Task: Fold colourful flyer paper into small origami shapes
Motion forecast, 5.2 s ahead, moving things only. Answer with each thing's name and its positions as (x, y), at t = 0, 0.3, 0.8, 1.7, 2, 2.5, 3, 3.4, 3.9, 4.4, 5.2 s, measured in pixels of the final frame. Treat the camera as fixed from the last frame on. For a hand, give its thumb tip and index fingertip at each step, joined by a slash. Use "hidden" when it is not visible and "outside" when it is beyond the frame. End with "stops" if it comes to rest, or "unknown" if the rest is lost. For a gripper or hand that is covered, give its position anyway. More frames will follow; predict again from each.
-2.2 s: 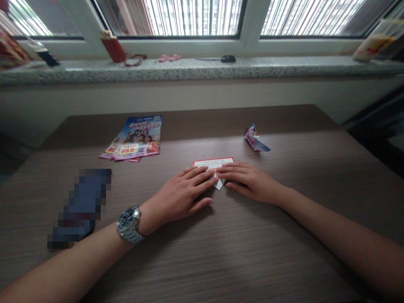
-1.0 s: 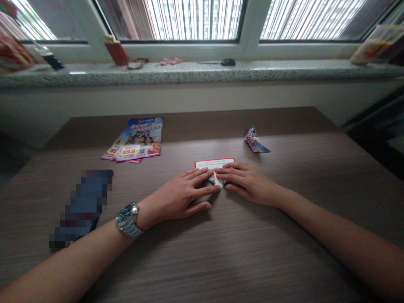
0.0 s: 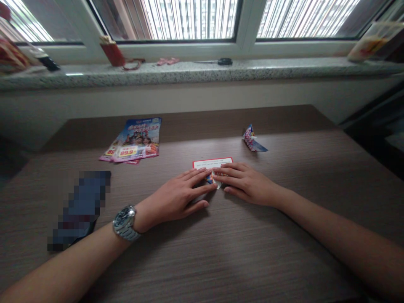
left hand: (206, 205)/(218, 187) (206, 203)/(217, 186) (203, 192)/(217, 180) (205, 193)/(218, 181) (206, 195)/(219, 182) (206, 195)/(219, 181) (204, 193)/(216, 183) (201, 191)/(215, 182) (195, 184)/(207, 178) (189, 178)/(198, 170) (207, 198)/(218, 182)
right hand: (226, 190)/(213, 178) (226, 190)/(213, 179) (226, 191)/(213, 179) (226, 191)/(213, 179) (226, 191)/(214, 181) (226, 193)/(215, 182) (228, 200)/(216, 190) (227, 198)/(216, 190) (227, 198)/(216, 190) (228, 198)/(216, 190) (228, 197)/(215, 185)

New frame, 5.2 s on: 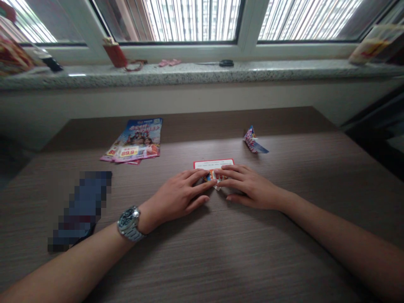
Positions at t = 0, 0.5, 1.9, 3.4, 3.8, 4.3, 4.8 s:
colourful flyer folded into a flat pointed shape: (215, 173) (215, 173) (215, 173) (209, 173) (207, 177) (208, 181) (210, 183)
right hand: (228, 198)/(216, 186) (226, 194)/(215, 176) (227, 192)/(217, 175) (228, 193)/(218, 183) (228, 193)/(214, 181) (228, 189)/(216, 182) (228, 189)/(218, 182)

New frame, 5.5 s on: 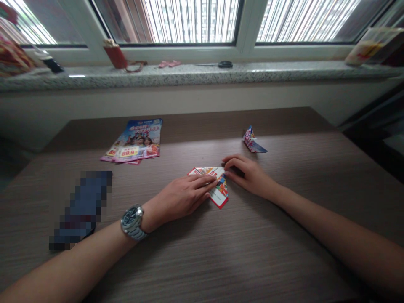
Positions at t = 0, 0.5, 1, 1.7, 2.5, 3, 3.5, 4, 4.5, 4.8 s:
colourful flyer folded into a flat pointed shape: (211, 183) (211, 183) (211, 184) (211, 184) (211, 184) (211, 184) (211, 184) (212, 183) (209, 182) (206, 176)
right hand: (227, 173)/(225, 173) (225, 171)/(226, 172) (225, 177)/(227, 178) (227, 194)/(230, 194) (230, 177)/(226, 175) (229, 176)/(220, 171) (229, 177)/(221, 171) (229, 177)/(221, 172) (229, 176)/(221, 172) (229, 180)/(222, 180)

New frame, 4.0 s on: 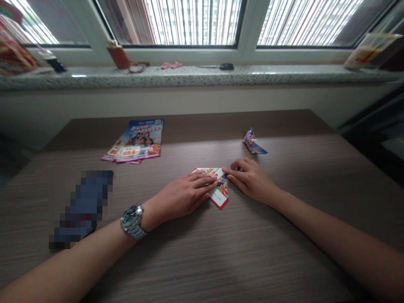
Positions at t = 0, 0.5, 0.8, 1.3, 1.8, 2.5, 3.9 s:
colourful flyer folded into a flat pointed shape: (212, 183) (210, 182) (207, 177) (207, 172) (208, 172) (208, 173) (212, 171)
left hand: (210, 196)/(222, 183) (209, 196)/(221, 183) (210, 198)/(220, 181) (212, 201)/(217, 180) (213, 201)/(219, 184) (213, 207)/(221, 190) (214, 209)/(221, 190)
right hand: (229, 178)/(222, 172) (230, 177)/(221, 173) (230, 181)/(223, 180) (226, 193)/(217, 189) (226, 178)/(225, 179) (221, 177)/(224, 179) (220, 171)/(220, 162)

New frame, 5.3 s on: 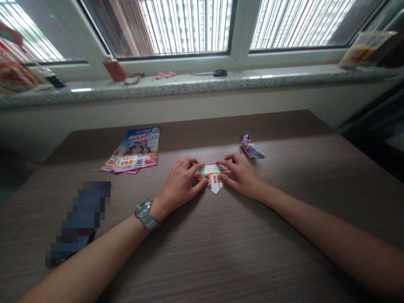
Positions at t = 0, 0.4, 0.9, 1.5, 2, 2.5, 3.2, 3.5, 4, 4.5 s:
left hand: (206, 179)/(206, 166) (206, 180)/(207, 166) (206, 180)/(207, 166) (207, 182)/(208, 171) (209, 182)/(213, 178) (209, 186)/(215, 179) (204, 180)/(212, 176) (205, 183)/(214, 177) (208, 190)/(218, 181) (207, 193)/(215, 184)
right hand: (220, 176)/(216, 164) (219, 177)/(216, 164) (220, 176)/(217, 165) (219, 177)/(216, 170) (218, 181)/(216, 176) (221, 184)/(215, 178) (221, 189)/(213, 183) (222, 185)/(213, 180) (223, 185)/(214, 179) (224, 190)/(213, 183)

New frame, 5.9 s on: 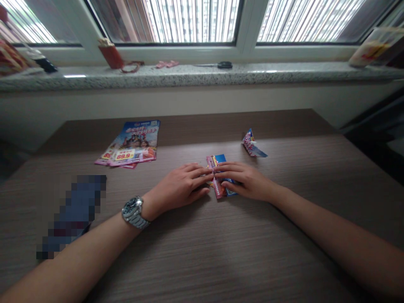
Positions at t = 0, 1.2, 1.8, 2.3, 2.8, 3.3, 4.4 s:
right hand: (224, 186)/(214, 180) (222, 187)/(211, 181) (222, 187)/(212, 182) (223, 184)/(215, 180) (221, 170)/(219, 170) (218, 171)/(219, 172) (218, 158)/(219, 159)

